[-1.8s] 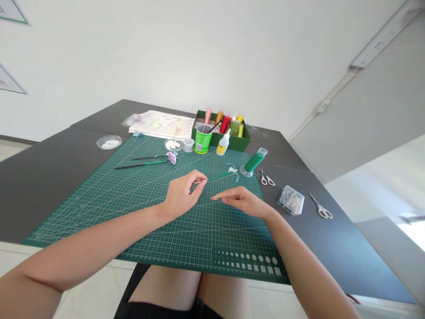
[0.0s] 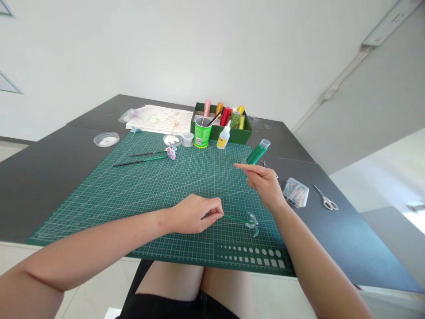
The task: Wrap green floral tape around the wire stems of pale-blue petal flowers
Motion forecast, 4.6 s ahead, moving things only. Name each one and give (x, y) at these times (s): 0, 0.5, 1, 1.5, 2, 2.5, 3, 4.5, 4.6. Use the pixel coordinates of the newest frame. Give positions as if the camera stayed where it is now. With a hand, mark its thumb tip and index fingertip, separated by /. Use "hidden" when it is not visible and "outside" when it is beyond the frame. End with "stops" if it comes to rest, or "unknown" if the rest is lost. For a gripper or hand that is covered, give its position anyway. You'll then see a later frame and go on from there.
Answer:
pale-blue petal flower on green wire stem: (244, 222) (241, 190) (216, 156) (204, 148) (220, 164) (223, 167) (215, 158) (218, 162) (217, 163)
left hand: (219, 215)/(216, 219) (213, 194)/(212, 195) (197, 166)/(199, 166) (193, 160)/(194, 162) (208, 175)/(209, 179) (210, 177)/(209, 182) (204, 171)/(204, 174) (203, 173)/(204, 178) (202, 173)/(204, 178)
right hand: (242, 169)/(232, 166) (234, 179)/(223, 177) (226, 196)/(216, 201) (282, 155)/(273, 153) (224, 178)/(218, 175) (215, 187)/(207, 179) (223, 185)/(229, 196) (211, 197)/(204, 199) (212, 199)/(204, 203)

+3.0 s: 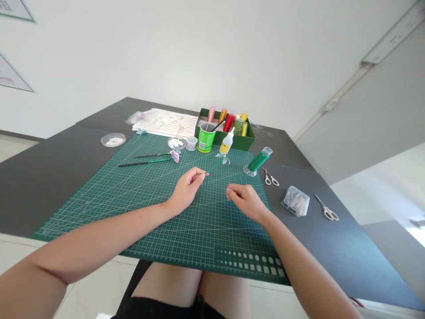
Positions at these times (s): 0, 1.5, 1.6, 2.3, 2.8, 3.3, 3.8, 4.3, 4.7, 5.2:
pale-blue petal flower on green wire stem: (218, 163) (221, 167) (220, 168) (242, 222) (240, 222) (243, 218) (236, 211) (217, 172) (222, 178) (228, 183)
left hand: (207, 175)/(207, 178) (206, 176)/(207, 182) (205, 177)/(207, 182) (220, 217)/(218, 222) (219, 218)/(217, 222) (222, 214)/(216, 216) (214, 207)/(215, 210) (197, 180)/(201, 183) (200, 184)/(204, 187) (204, 188)/(209, 190)
right hand: (225, 190)/(230, 200) (213, 201)/(206, 203) (214, 203)/(206, 206) (234, 184)/(225, 183) (229, 185)/(221, 182) (229, 182)/(221, 181) (239, 180)/(227, 178) (246, 193)/(227, 176) (249, 172)/(242, 181) (239, 181)/(233, 176)

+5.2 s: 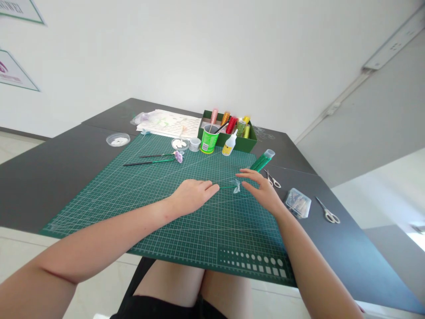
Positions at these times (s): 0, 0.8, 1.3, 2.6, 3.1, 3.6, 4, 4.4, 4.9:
pale-blue petal flower on green wire stem: (230, 184) (228, 185) (224, 174) (221, 165) (231, 176) (226, 169) (222, 167) (226, 182) (257, 226)
left hand: (208, 189)/(212, 190) (206, 188)/(210, 191) (208, 180)/(207, 181) (206, 174)/(206, 176) (213, 183)/(214, 185) (212, 178)/(211, 181) (207, 176)/(207, 178) (211, 184)/(211, 187) (230, 220)/(230, 223)
right hand: (241, 182)/(235, 177) (238, 185)/(239, 190) (237, 191)/(240, 196) (263, 167)/(254, 164) (245, 179)/(239, 170) (240, 185)/(236, 197) (245, 204)/(246, 215) (286, 177)/(274, 187) (260, 169)/(254, 174)

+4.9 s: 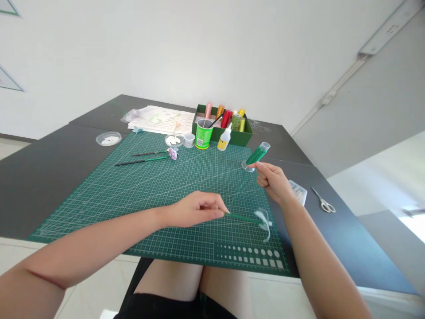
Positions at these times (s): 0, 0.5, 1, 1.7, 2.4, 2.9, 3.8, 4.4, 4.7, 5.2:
pale-blue petal flower on green wire stem: (252, 221) (166, 117) (161, 113) (224, 164) (190, 130) (215, 151) (218, 161) (233, 205) (238, 209) (221, 163)
left hand: (225, 216)/(225, 218) (164, 131)/(165, 131) (162, 127)/(162, 130) (211, 176)/(211, 177) (188, 147)/(187, 147) (206, 165)/(204, 166) (204, 171)/(205, 172) (213, 201)/(213, 205) (215, 204)/(214, 207) (202, 172)/(200, 176)
right hand: (255, 163)/(250, 168) (298, 158)/(305, 173) (328, 172)/(329, 169) (214, 184)/(207, 172) (237, 178)/(238, 186) (236, 171)/(227, 160) (219, 187)/(211, 189) (232, 182)/(224, 181) (226, 179)/(219, 179) (216, 197)/(212, 199)

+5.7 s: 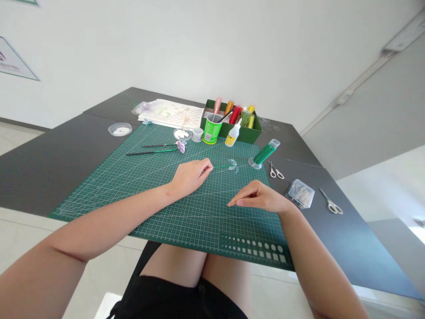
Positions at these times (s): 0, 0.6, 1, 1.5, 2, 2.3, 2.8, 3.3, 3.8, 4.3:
pale-blue petal flower on green wire stem: (227, 167) (240, 205) (245, 209) (232, 161) (224, 157) (219, 150) (230, 163) (224, 156) (232, 182) (242, 203)
left hand: (210, 169)/(208, 172) (221, 198)/(220, 201) (224, 201)/(223, 203) (214, 170)/(212, 170) (210, 169)/(214, 169) (209, 163)/(211, 162) (218, 174)/(221, 176) (210, 168)/(214, 166) (214, 182)/(213, 185) (220, 198)/(217, 201)
right hand: (235, 205)/(227, 206) (248, 174)/(236, 172) (236, 173)/(228, 170) (227, 186)/(221, 187) (231, 184)/(224, 188) (259, 159)/(256, 166) (219, 181)/(214, 167) (222, 185)/(214, 188) (237, 177)/(229, 181) (234, 173)/(226, 173)

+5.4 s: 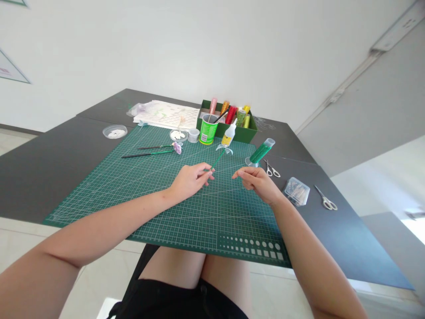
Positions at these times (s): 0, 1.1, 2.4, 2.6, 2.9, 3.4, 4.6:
pale-blue petal flower on green wire stem: (221, 156) (219, 153) (225, 184) (235, 194) (237, 199) (244, 205) (224, 165)
left hand: (212, 173)/(213, 174) (212, 172)/(211, 174) (215, 186)/(215, 187) (218, 192)/(217, 193) (219, 196)/(218, 197) (222, 203)/(222, 205) (219, 184)/(214, 184)
right hand: (238, 171)/(234, 178) (270, 158)/(263, 157) (231, 183)/(225, 182) (233, 181)/(227, 177) (231, 185)/(224, 182) (232, 179)/(226, 176) (229, 181)/(225, 185)

